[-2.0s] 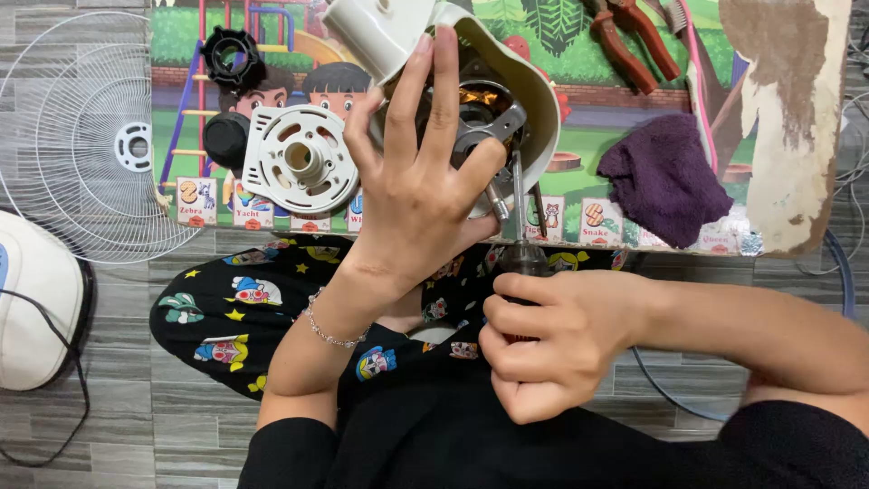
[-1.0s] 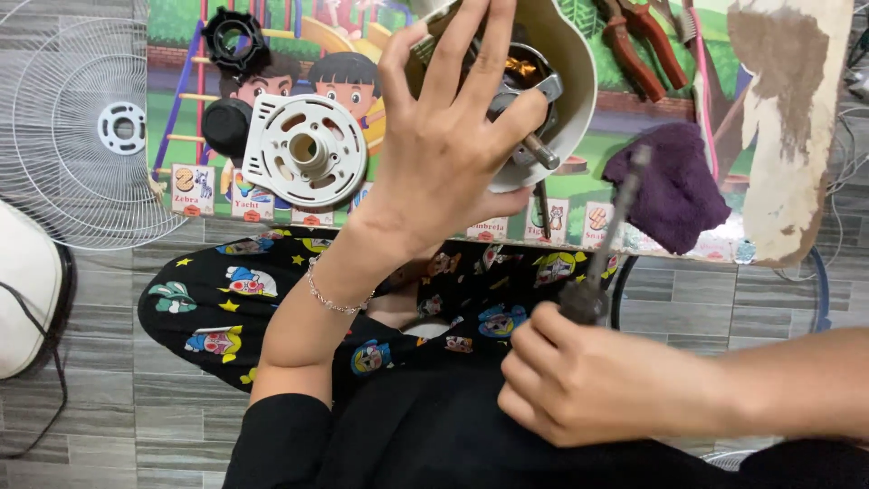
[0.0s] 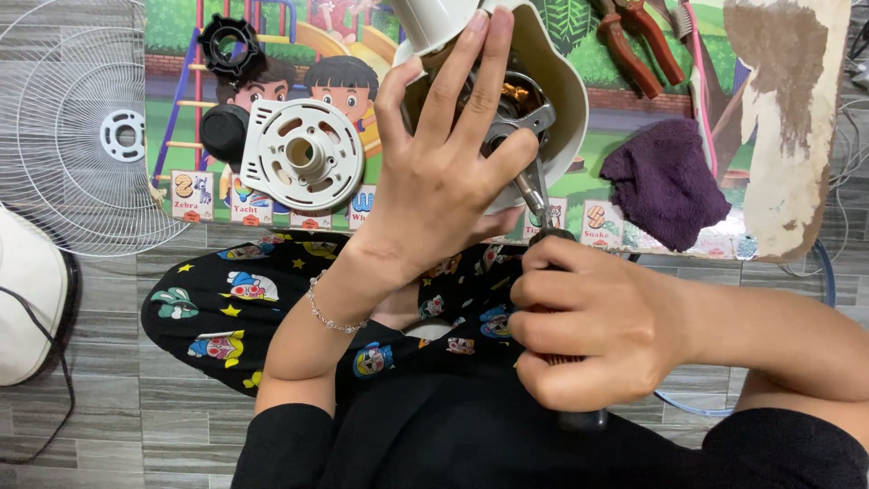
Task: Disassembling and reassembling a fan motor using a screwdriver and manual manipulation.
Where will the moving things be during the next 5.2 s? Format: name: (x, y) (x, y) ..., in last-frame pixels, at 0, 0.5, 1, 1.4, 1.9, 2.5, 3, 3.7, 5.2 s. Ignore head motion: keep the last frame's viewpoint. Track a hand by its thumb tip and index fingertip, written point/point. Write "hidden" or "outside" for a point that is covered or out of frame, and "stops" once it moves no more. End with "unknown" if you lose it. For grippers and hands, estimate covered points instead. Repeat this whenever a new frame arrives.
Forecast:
fan motor in cream plastic housing: (505, 103) (498, 101) (499, 108) (507, 96) (526, 70) (513, 66) (519, 58) (525, 61) (527, 51)
orange and black handled screwdriver: (553, 247) (518, 251) (506, 255) (520, 244) (545, 230) (526, 216) (632, 224) (674, 116) hidden
left hand: (540, 169)/(508, 142) (511, 169)/(501, 135) (510, 169)/(494, 145) (511, 172)/(503, 131) (534, 148)/(543, 88) (517, 143)/(511, 76) (544, 148)/(532, 51) (540, 142)/(530, 71) (548, 144)/(534, 69)
right hand: (513, 355)/(533, 360) (470, 355)/(489, 354) (463, 371)/(486, 363) (484, 366)/(509, 358) (508, 335)/(523, 345) (497, 337)/(514, 331) (587, 398)/(625, 403) (705, 219)/(780, 194) unknown

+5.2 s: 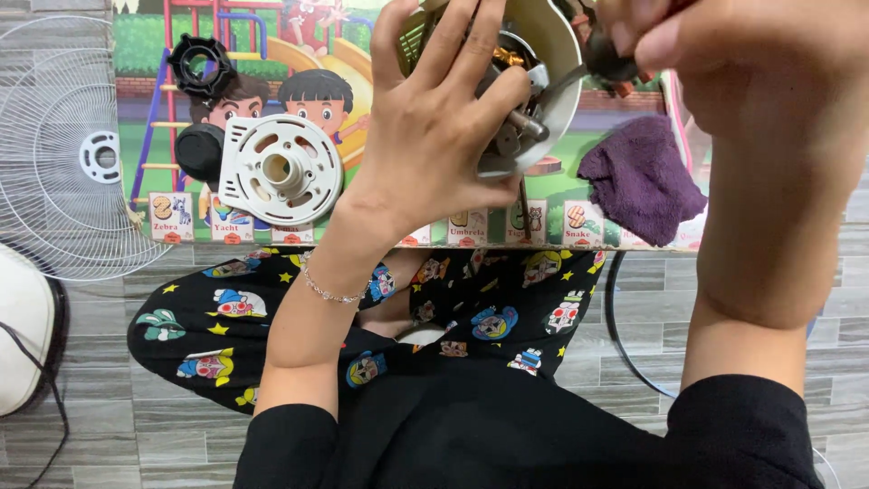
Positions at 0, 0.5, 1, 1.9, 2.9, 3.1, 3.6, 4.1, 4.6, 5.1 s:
fan motor in cream plastic housing: (502, 71) (505, 80) (496, 85) (434, 52) (452, 19) (459, 19) (463, 13) (487, 9) outside outside
orange and black handled screwdriver: hidden hidden (785, 79) (570, 135) stops
left hand: (529, 159)/(510, 89) (544, 151)/(508, 105) (513, 150)/(491, 120) (493, 162)/(413, 63) (507, 116)/(465, 126) (507, 112)/(474, 118) (507, 116)/(479, 115) (523, 109)/(492, 113) (432, 38)/(395, 8) outside

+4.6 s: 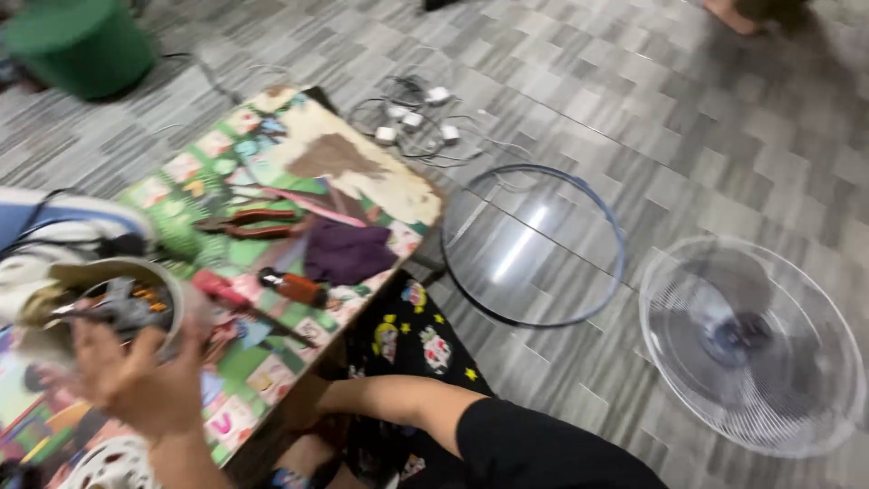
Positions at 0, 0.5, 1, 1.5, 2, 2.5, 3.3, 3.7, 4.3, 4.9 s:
fan motor in cream plastic housing: (115, 310) (147, 306) (117, 346) (186, 345) (188, 340) (191, 338) (196, 334) (190, 335) (194, 335) (198, 330)
left hand: (194, 322)/(157, 332) (153, 316)/(149, 341) (210, 335)/(179, 364) (246, 347)/(233, 369) (256, 343)/(238, 369) (256, 342)/(236, 367) (263, 342)/(243, 368) stops
right hand: (301, 452)/(330, 459) (314, 462)/(325, 450) (402, 452)/(408, 445) (374, 468)/(358, 458) (274, 297)/(237, 308) (258, 293)/(228, 317) (243, 313)/(239, 317) (255, 300)/(247, 304) (275, 317)/(236, 312) (295, 317)/(243, 310)

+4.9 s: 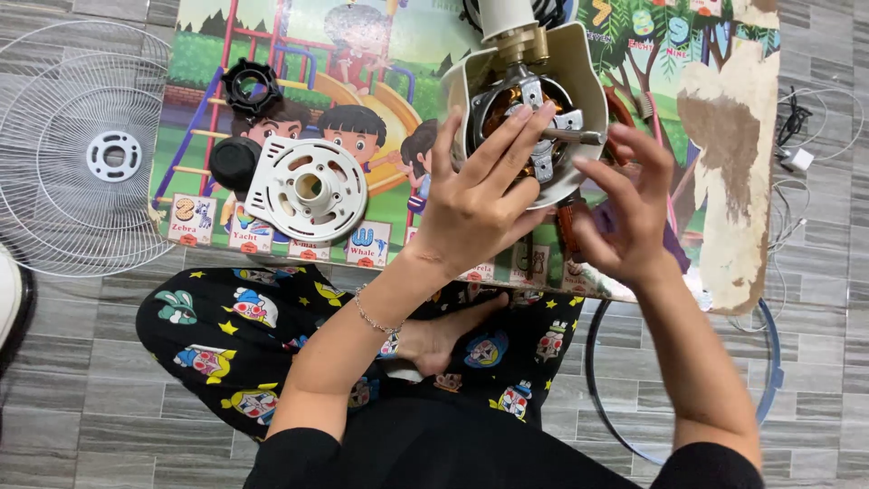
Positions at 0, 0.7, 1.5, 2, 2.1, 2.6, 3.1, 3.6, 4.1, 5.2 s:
fan motor in cream plastic housing: (527, 120) (523, 122) (534, 119) (512, 119) (499, 114) (499, 117) (506, 122) (516, 121) (518, 122) (503, 136)
orange and black handled screwdriver: (572, 211) (577, 199) (549, 219) stops
left hand: (545, 195)/(523, 194) (545, 192)/(514, 196) (557, 127)/(564, 114) (524, 214)/(489, 64) (534, 237)/(462, 62) (540, 188)/(453, 63) (550, 177)/(481, 65) (546, 184)/(490, 68) (545, 183)/(491, 68) (545, 191)/(473, 134)
right hand: (583, 210)/(579, 160) (568, 224)/(600, 194) (548, 249)/(573, 229) (544, 112)/(521, 122) (547, 104)/(523, 122) (502, 140)/(525, 111) (532, 150)/(557, 106) (593, 156)/(560, 135) (574, 141)/(550, 139) (560, 183)/(573, 119)

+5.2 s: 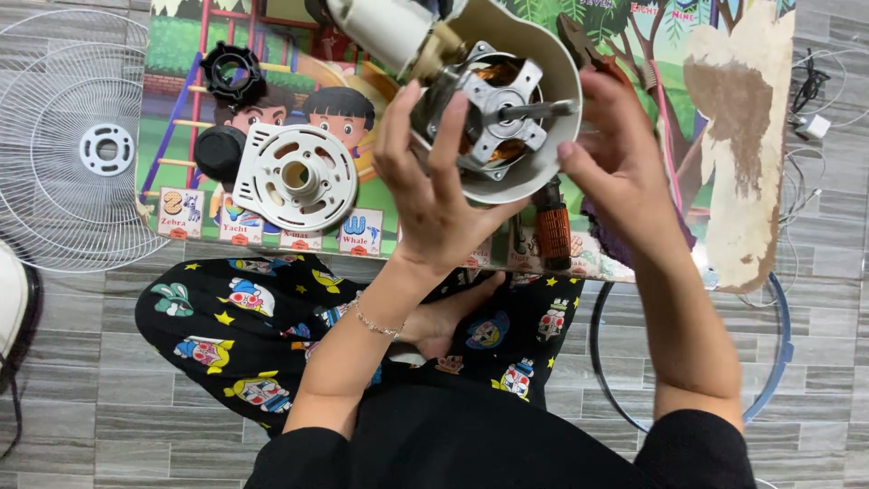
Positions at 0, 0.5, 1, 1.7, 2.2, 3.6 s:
fan motor in cream plastic housing: (497, 106) (478, 151) (474, 178) (469, 187) (481, 179) (482, 182)
left hand: (545, 164)/(461, 107) (518, 205)/(428, 167) (510, 230)/(445, 184) (507, 252)/(477, 210) (511, 245)/(487, 197) (504, 242)/(487, 200)
right hand: (560, 155)/(575, 83) (546, 208)/(549, 144) (533, 242)/(546, 182) (524, 259)/(541, 207) (521, 134)/(550, 96) (491, 270)/(518, 204)

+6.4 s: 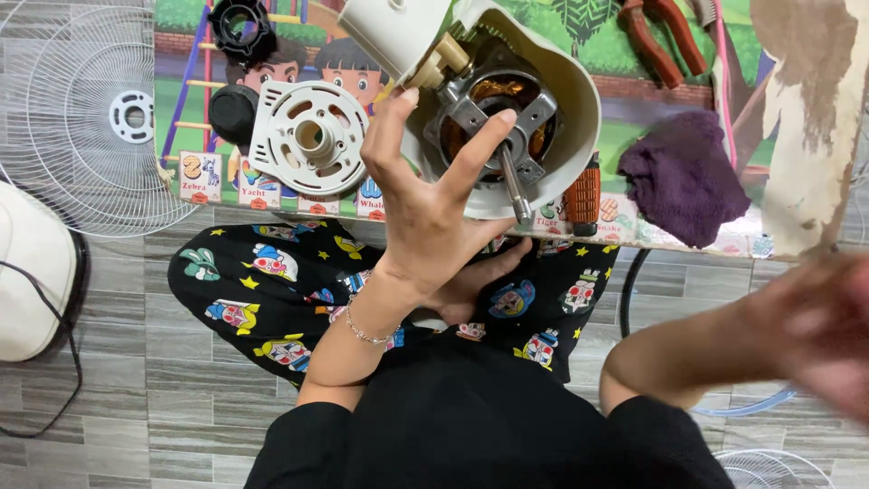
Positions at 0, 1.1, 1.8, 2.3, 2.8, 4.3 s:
fan motor in cream plastic housing: (500, 117) (514, 113) (519, 111) (522, 108) (510, 101) (541, 78)
pink handled long screwdriver: hidden (576, 290) (606, 294) (591, 292) (622, 301) (655, 221)
left hand: (520, 184)/(507, 121) (541, 187)/(516, 123) (541, 191)/(523, 121) (533, 182)/(533, 117) (531, 173)/(519, 103) (530, 166)/(558, 78)
right hand: (856, 265)/outside (541, 351)/(560, 375) (579, 359)/(601, 377) (556, 396)/(570, 372) (590, 361)/(618, 386) (671, 312)/(699, 332)

